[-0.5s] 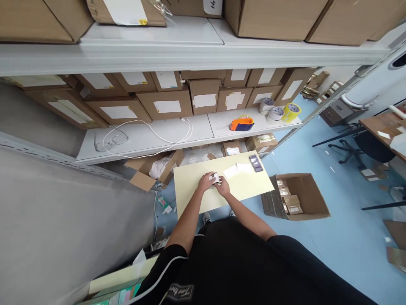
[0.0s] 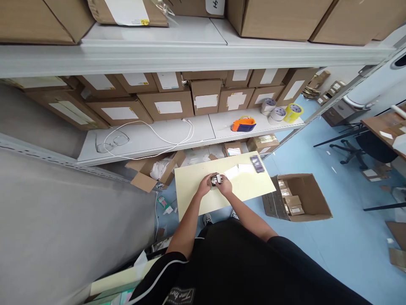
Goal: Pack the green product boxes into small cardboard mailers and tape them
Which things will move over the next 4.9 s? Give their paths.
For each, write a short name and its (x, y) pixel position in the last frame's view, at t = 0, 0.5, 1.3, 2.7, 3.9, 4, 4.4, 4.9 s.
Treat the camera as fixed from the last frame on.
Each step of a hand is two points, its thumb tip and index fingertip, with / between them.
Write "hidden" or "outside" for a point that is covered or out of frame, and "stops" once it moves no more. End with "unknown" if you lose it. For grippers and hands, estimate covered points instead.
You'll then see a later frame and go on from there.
small product box with flap lid: (216, 181) (216, 182) (224, 180) hidden (250, 186) stops
mint green tumbler: (214, 180) (216, 180) (224, 178) (238, 169) (243, 162) stops
left hand: (213, 184)/(214, 174) (218, 187)/(215, 175) (228, 184)/(223, 174) unknown
right hand: (217, 182)/(219, 176) (220, 181)/(220, 177) (224, 185)/(224, 178) (238, 162)/(236, 156) (250, 176)/(243, 151) stops

